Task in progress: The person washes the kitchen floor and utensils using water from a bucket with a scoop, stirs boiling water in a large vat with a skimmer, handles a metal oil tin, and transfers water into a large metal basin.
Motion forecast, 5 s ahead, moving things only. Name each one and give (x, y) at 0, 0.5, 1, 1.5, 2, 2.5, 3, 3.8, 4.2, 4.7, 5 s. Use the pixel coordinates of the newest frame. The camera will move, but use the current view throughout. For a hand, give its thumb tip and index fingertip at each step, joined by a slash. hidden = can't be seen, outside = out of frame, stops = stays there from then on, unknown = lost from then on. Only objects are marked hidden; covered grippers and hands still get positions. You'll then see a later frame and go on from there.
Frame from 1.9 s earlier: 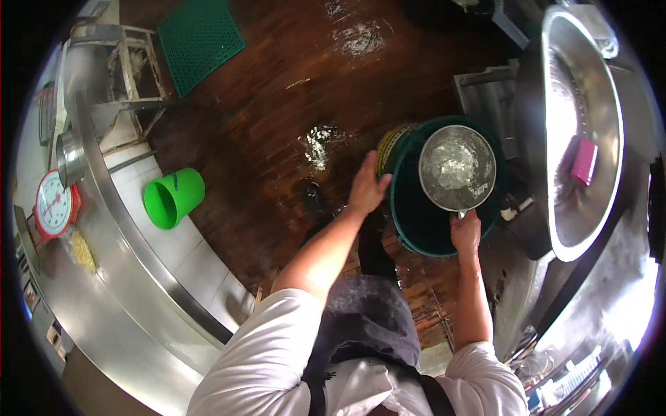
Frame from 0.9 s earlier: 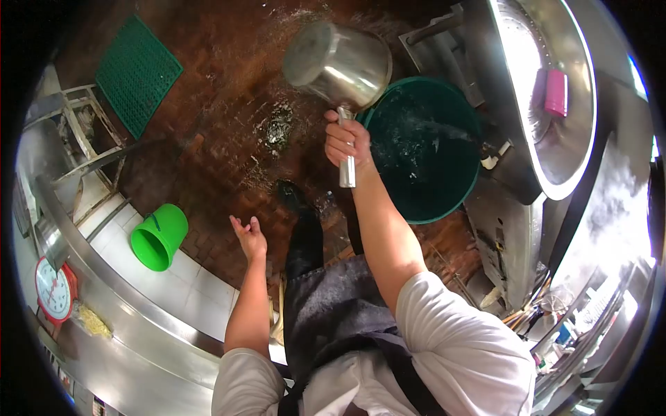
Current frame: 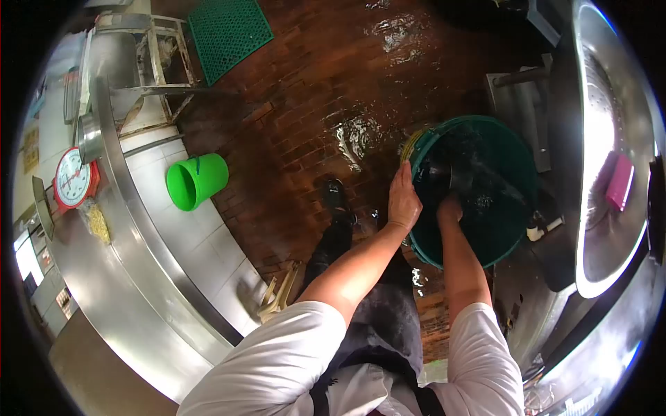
steel water scoop with handle: (450, 172) (437, 166) (453, 171) (451, 78) (558, 25) (480, 191) (456, 191) (366, 192) (394, 114) (478, 370) (480, 375)
left hand: (411, 187)/(405, 160) (415, 186)/(406, 160) (372, 129)/(367, 127) (359, 69)/(358, 69) (405, 26)/(389, 17) (417, 187)/(405, 166) (414, 185)/(405, 167) (313, 260)/(288, 245) (296, 291)/(269, 276) (276, 299)/(233, 270) (272, 257)/(254, 231)
right hand: (445, 200)/(454, 195) (428, 199)/(430, 193) (433, 247)/(442, 228) (396, 146)/(425, 131) (509, 96)/(538, 71) (465, 227)/(472, 217) (445, 200)/(448, 194) (370, 267)/(374, 253) (394, 172)/(394, 168) (438, 361)/(426, 351) (449, 395)/(463, 382)

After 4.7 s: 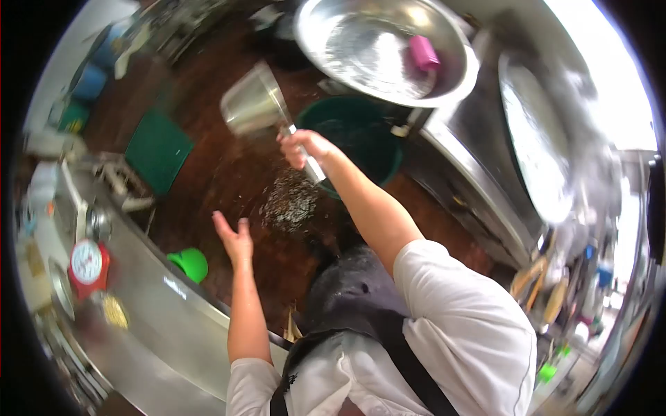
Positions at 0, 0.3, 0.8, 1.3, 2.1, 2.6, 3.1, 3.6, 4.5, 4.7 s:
steel water scoop with handle: (253, 101) (376, 174) (519, 188) (591, 311) (583, 316) stops
mesh skimmer with wooden handle: hidden (571, 237) (571, 237) (571, 237) (571, 237) (571, 237) (570, 237) (600, 239) (576, 182) (561, 185)
left hand: (243, 220)/(216, 212) (244, 235)/(228, 231) (306, 213)/(288, 199) (395, 226)/(375, 209) (461, 223)/(443, 202) (472, 222)/(458, 201) (471, 235)/(457, 214) (532, 259)/(528, 247) (517, 246)/(511, 233) (472, 231)/(460, 217)
right hand: (287, 140)/(281, 141) (399, 221)/(402, 208) (512, 235)/(520, 226) (588, 311)/(589, 313) (575, 336)/(570, 335) (578, 315)/(576, 312) (528, 273)/(536, 274) (564, 277)/(563, 278) (565, 241)/(566, 241) (547, 239)/(544, 241)

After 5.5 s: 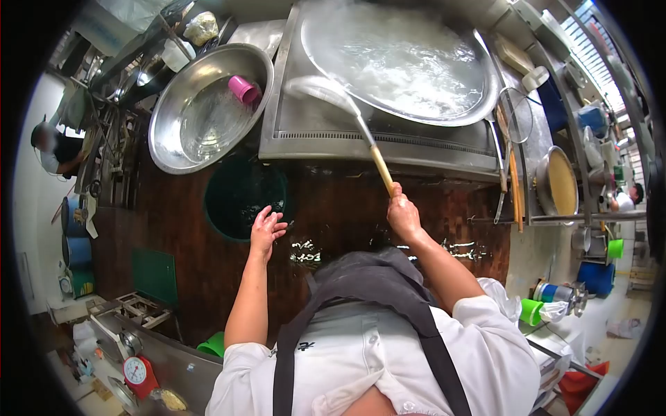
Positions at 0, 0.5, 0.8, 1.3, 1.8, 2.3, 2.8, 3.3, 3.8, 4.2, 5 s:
mesh skimmer with wooden handle: (317, 94) (334, 38) (468, 9) (426, 30) (384, 56) (379, 56) (311, 85) (430, 24) (445, 82) (376, 65) (464, 42)
left hand: (273, 213)/(270, 206) (284, 195)/(278, 192) (302, 199)/(295, 199) (323, 196)/(314, 199) (317, 209)/(308, 209) (302, 220)/(295, 213) (297, 252)/(292, 242) (323, 272)/(314, 264) (312, 271)/(305, 263) (296, 257)/(292, 248) (347, 236)/(339, 228)
right hand: (392, 199)/(397, 183) (413, 147)/(416, 136) (488, 79)/(491, 78) (459, 51)/(459, 54) (440, 92)/(441, 91) (428, 138)/(432, 137) (408, 197)/(409, 187) (481, 130)/(481, 127) (452, 153)/(454, 155) (398, 154)/(401, 159) (489, 185)/(494, 172)

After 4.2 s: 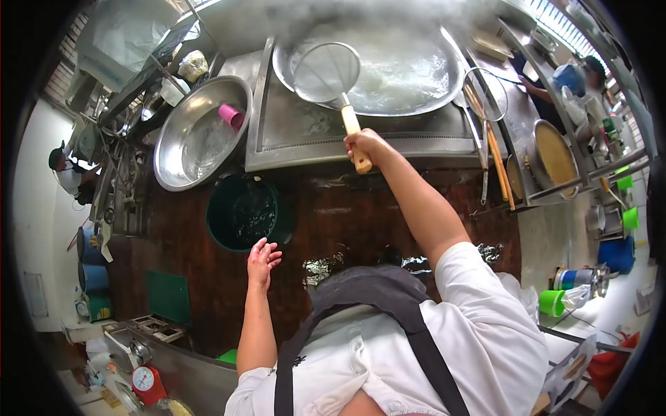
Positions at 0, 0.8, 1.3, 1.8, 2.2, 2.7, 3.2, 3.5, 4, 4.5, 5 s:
steel water scoop with handle: (589, 133) (589, 133) (589, 133) (589, 133) (587, 130) (276, 156) (238, 228) (255, 216) (246, 209) (225, 174) (240, 133)
mesh skimmer with wooden handle: (327, 73) (404, 33) (488, 92) (483, 89) stops
left hand: (267, 245)/(266, 239) (308, 221)/(304, 216) (361, 189)/(355, 186) (373, 181)/(366, 178) (378, 172)/(370, 170) (307, 164)/(314, 161) (252, 230)/(248, 234) (260, 228)/(260, 230) (240, 234)/(239, 234) (227, 205)/(225, 206) (244, 160)/(238, 165)
right hand: (345, 140)/(348, 144) (451, 156)/(456, 144) (483, 159)/(493, 154) (569, 156)/(564, 157) (587, 138)/(587, 142) (347, 189)/(337, 171) (305, 234)/(306, 226) (316, 239)/(319, 233) (293, 218)/(297, 211) (267, 166)/(265, 163) (268, 129)/(270, 134)

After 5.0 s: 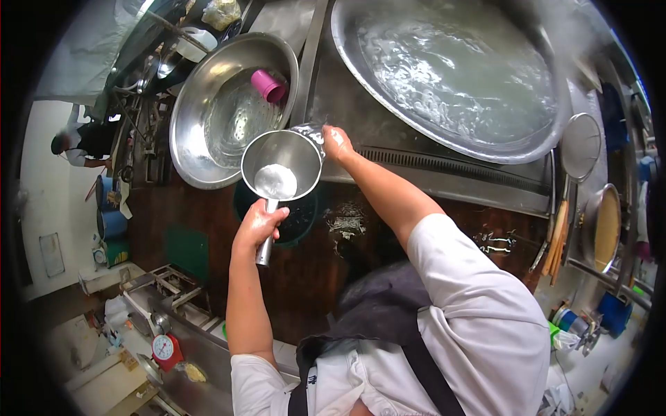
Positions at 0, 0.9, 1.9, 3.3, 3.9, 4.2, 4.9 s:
steel water scoop with handle: (281, 166) (335, 134) (563, 195) hidden hidden hidden hidden
pink plastic cup: (267, 85) (267, 85) (267, 85) (267, 85) (261, 86) (276, 81) (220, 198)
left hand: (287, 211)/(279, 214) (338, 184)/(323, 173) (484, 271)/(491, 233) (293, 320)/(293, 306) (273, 327)/(275, 324) (270, 319)/(273, 317) (258, 322)/(261, 320)
right hand: (320, 133)/(322, 137) (409, 194)/(418, 168) (510, 278)/(536, 259) (289, 234)/(291, 206) (250, 102)/(255, 98) (267, 89)/(268, 92) (188, 182)/(191, 184)

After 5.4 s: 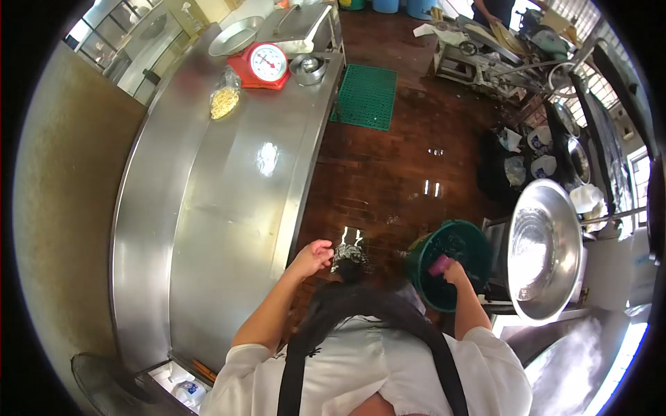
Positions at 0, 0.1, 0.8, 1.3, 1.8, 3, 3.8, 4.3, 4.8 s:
square metal oil tin: hidden hidden hidden hidden hidden outside (297, 9) (296, 7) outside
left hand: (334, 253)/(332, 245) (331, 234)/(331, 227) (361, 96)/(359, 97) (346, 29)/(345, 30) outside outside (297, 16)/(298, 17) (295, 15)/(297, 15) outside
right hand: (445, 276)/(444, 269) (442, 282)/(439, 279) (427, 117)/(427, 113) (361, 28)/(356, 28) (388, 1)/(386, 2) outside outside stops

